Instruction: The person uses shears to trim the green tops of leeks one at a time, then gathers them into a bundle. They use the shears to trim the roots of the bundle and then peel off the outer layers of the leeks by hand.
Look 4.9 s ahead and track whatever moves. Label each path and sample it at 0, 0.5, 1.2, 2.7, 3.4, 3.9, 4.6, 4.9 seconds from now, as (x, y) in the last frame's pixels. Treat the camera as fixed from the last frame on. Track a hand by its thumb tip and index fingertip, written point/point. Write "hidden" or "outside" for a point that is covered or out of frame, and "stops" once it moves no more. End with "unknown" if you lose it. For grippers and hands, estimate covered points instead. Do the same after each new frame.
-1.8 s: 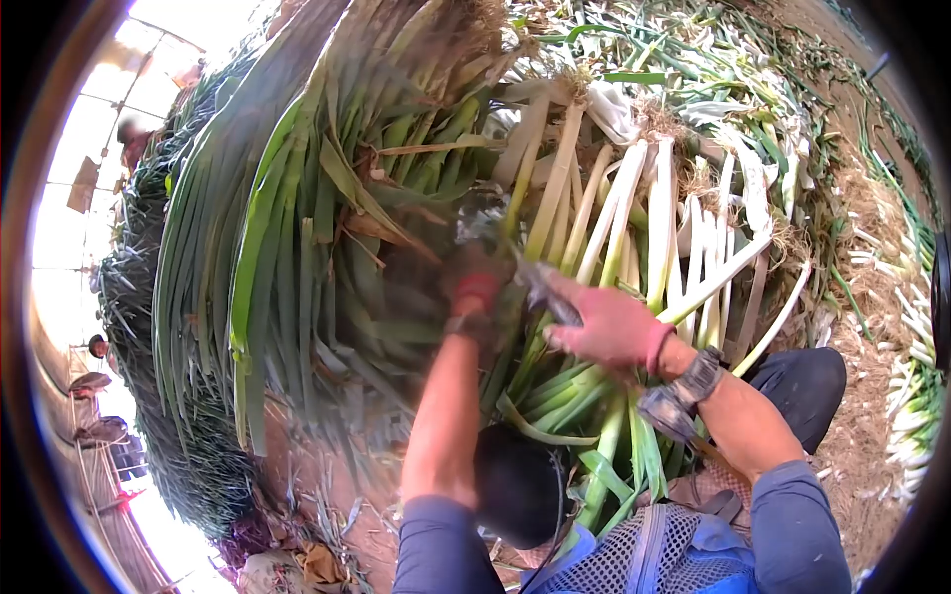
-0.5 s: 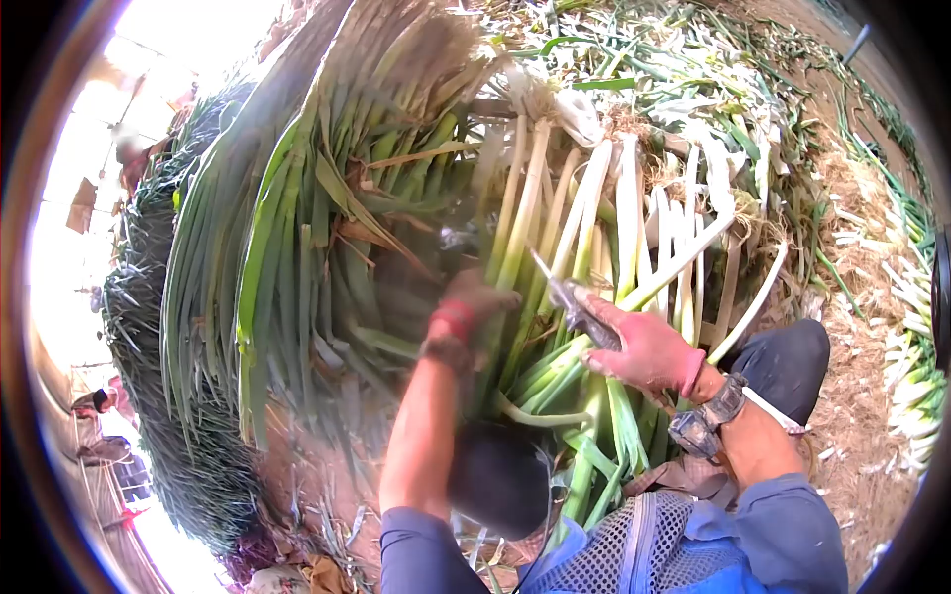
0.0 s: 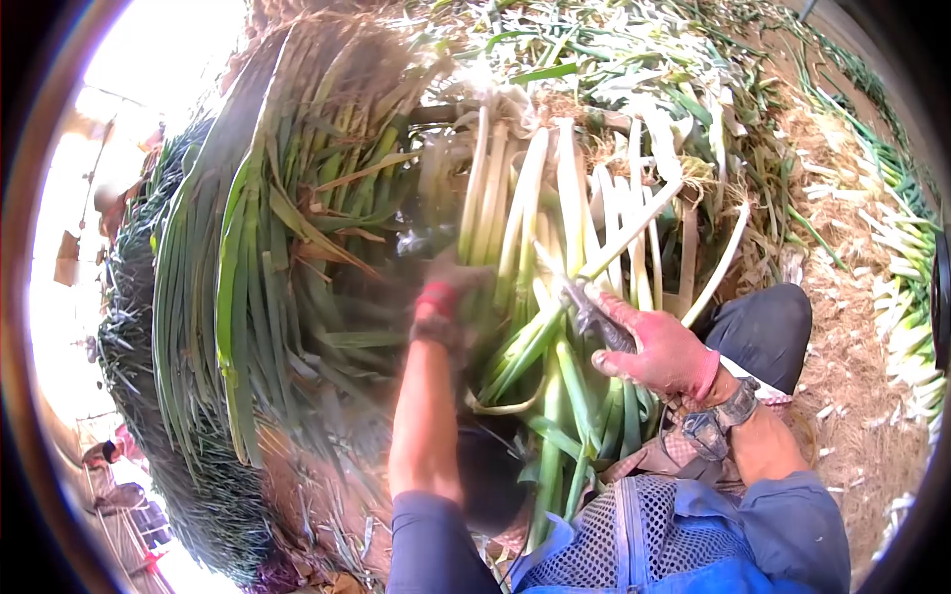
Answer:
metal shears: (587, 309) (681, 291) hidden hidden hidden hidden hidden hidden
bundle of trimmed leeks: (562, 282) (581, 297) (576, 315) (557, 287) (558, 280) (553, 274) (585, 360) (600, 407)
left hand: (498, 265)/(487, 246) (548, 280)/(538, 265) (579, 322)/(559, 306) (531, 245)/(487, 225) (535, 245)/(528, 248) (540, 231)/(543, 230) (558, 496)/(566, 330) (571, 553)/(582, 395)
right hand: (602, 359)/(598, 291) (683, 333)/(695, 259) (701, 279)/(699, 283) (607, 238)/(594, 243) (594, 237)/(585, 247) (595, 243)/(578, 246) (692, 448)/(658, 348) (695, 507)/(673, 406)

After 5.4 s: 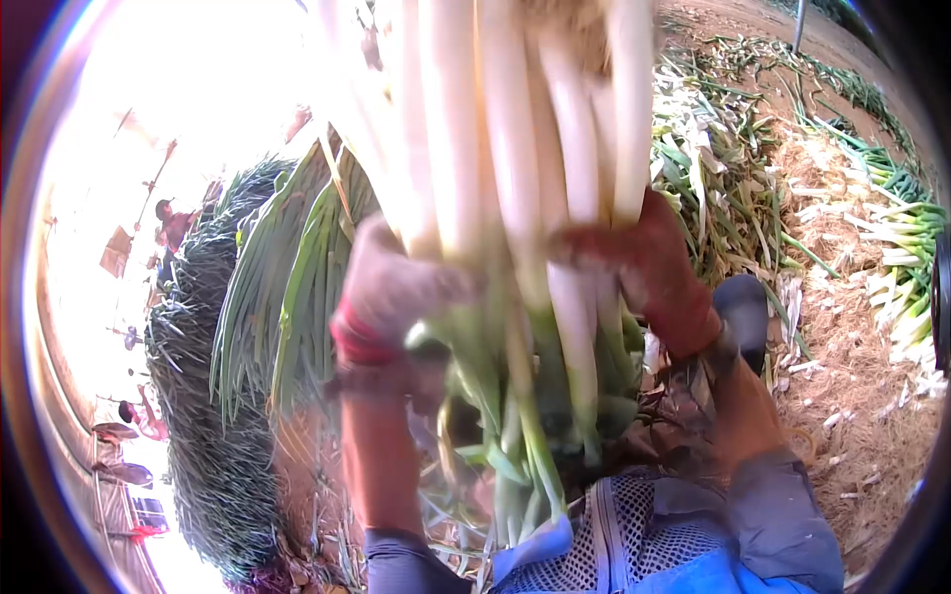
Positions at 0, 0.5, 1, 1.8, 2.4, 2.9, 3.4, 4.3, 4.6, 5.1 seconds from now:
bundle of trimmed leeks: (505, 238) (198, 261) (502, 357) (495, 385) (496, 402) (515, 425) (501, 435) (495, 457) (490, 446) (492, 455)
left hand: (466, 281)/(483, 220) (133, 285)/(169, 53) (495, 418)/(465, 356) (510, 399)/(491, 383) (516, 390)/(495, 372) (551, 410)/(538, 377) (556, 396)/(526, 366) (560, 411)/(533, 383) (546, 410)/(528, 381) (555, 422)/(545, 395)

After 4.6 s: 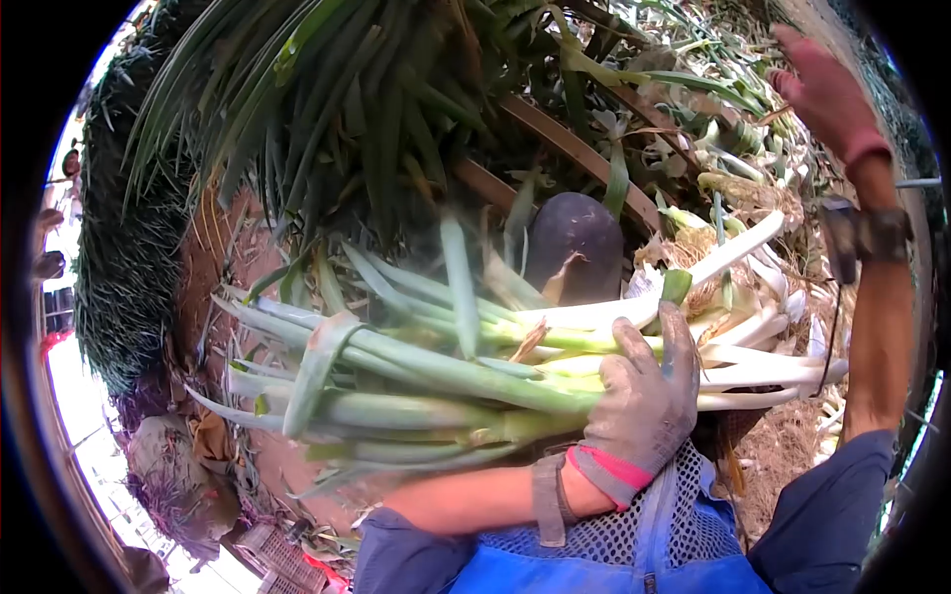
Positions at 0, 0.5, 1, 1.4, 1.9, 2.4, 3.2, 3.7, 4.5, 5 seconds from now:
bundle of trimmed leeks: (557, 371) (538, 375) (543, 378) (549, 373) (556, 380) (558, 375) (557, 377) (560, 376) (607, 366) (616, 363)
left hand: (666, 364)/(663, 316) (661, 379)/(662, 339) (664, 385)/(666, 341) (657, 370)/(662, 328) (664, 376)/(657, 326) (660, 373)/(652, 335) (666, 375)/(652, 332) (658, 375)/(662, 327) (644, 360)/(655, 315) (603, 399)/(585, 291)
right hand: (764, 79)/(758, 57) (581, 213)/(572, 218) (518, 273)/(541, 243) (748, 99)/(752, 85) (573, 262)/(572, 266) (600, 239)/(569, 231) (569, 266)/(547, 254) (816, 85)/(802, 56) (792, 208)/(801, 209) (802, 187)/(803, 197)

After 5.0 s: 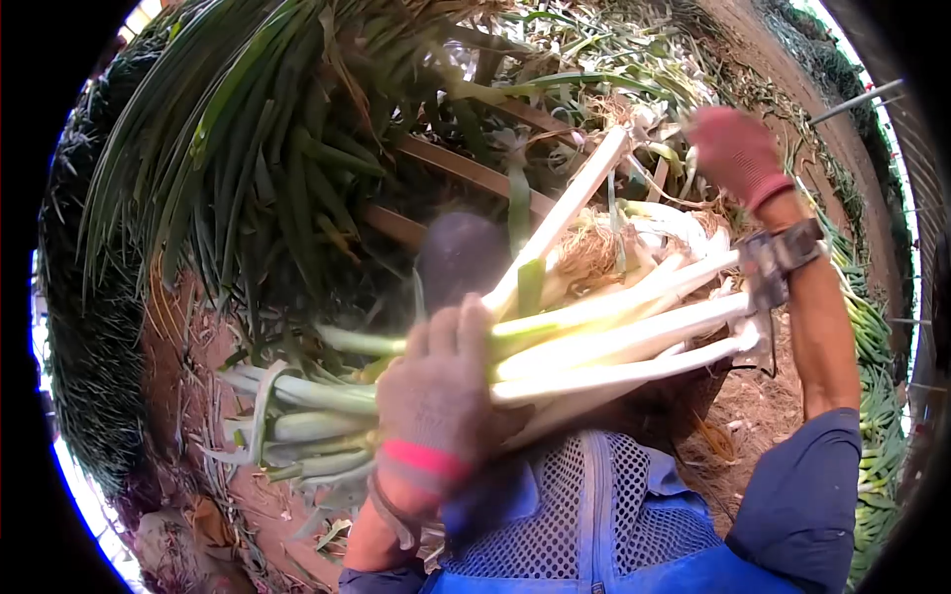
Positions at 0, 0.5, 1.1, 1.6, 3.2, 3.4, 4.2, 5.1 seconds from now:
bundle of trimmed leeks: (520, 356) (518, 361) (546, 329) (543, 339) (527, 293) (522, 299) (462, 309) (450, 309)
left hand: (523, 396)/(466, 294) (535, 400)/(472, 299) (531, 386)/(465, 301) (533, 389)/(468, 308) (520, 367)/(445, 299) (507, 375)/(435, 311) (448, 386)/(382, 340) (438, 383)/(367, 337)
right hand: (686, 133)/(693, 143) (669, 112)/(679, 116) (707, 114)/(713, 110) (609, 258)/(607, 239) (668, 171)/(629, 123) (580, 202)/(556, 187) (674, 208)/(665, 152) (669, 202)/(681, 203)

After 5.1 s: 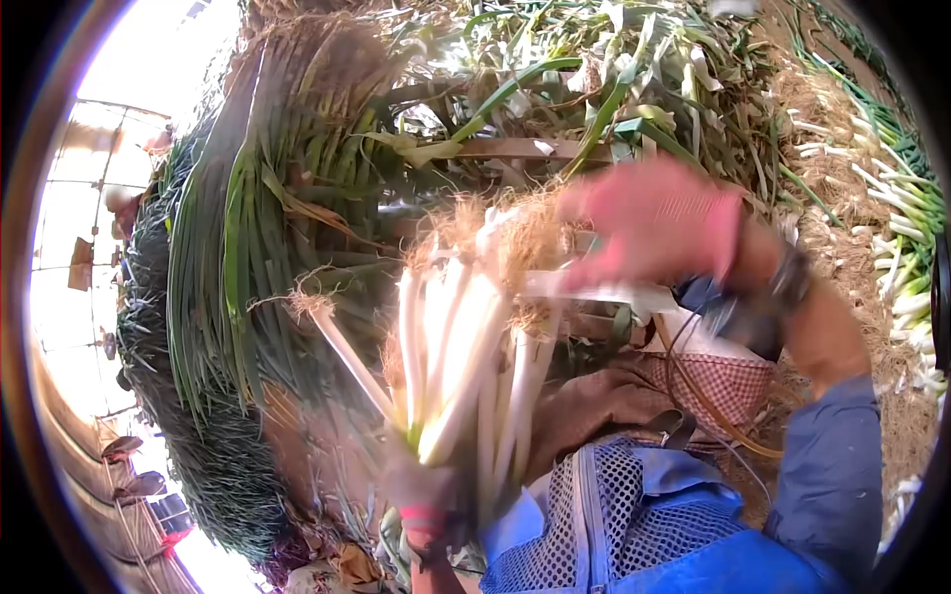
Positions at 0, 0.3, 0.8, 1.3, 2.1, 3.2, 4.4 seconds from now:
bundle of trimmed leeks: (453, 379) (454, 382) (451, 386) (439, 377) (423, 394) hidden (443, 378)
right hand: (571, 243)/(602, 223) (656, 30)/(662, 26) (632, 96)/(647, 98) (510, 422)/(519, 408) (574, 339)/(574, 291) unknown

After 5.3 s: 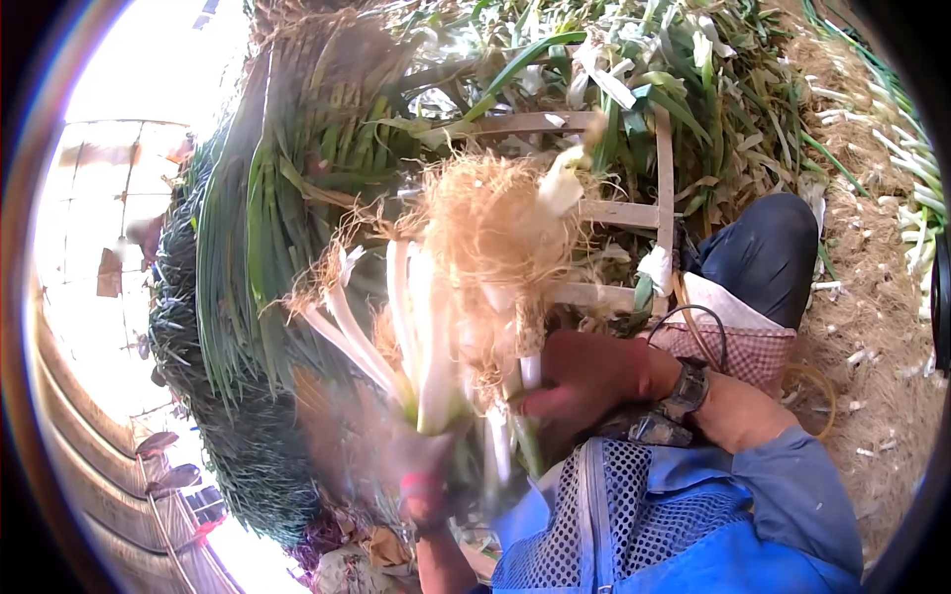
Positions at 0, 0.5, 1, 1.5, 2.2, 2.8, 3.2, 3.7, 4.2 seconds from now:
left hand: (458, 415)/(409, 394) (477, 427)/(399, 400) (508, 411)/(408, 398) (500, 414)/(397, 401) (501, 416)/(400, 403) (503, 417)/(402, 401) (495, 420)/(402, 395) (485, 420)/(414, 398) (481, 423)/(405, 399)
right hand: (527, 408)/(515, 393) (492, 397)/(500, 388) (484, 380)/(508, 372) (514, 272)/(534, 251) (544, 143)/(545, 141) (593, 27)/(600, 25) (578, 345)/(583, 326) (517, 346)/(529, 325) (564, 186)/(561, 226)

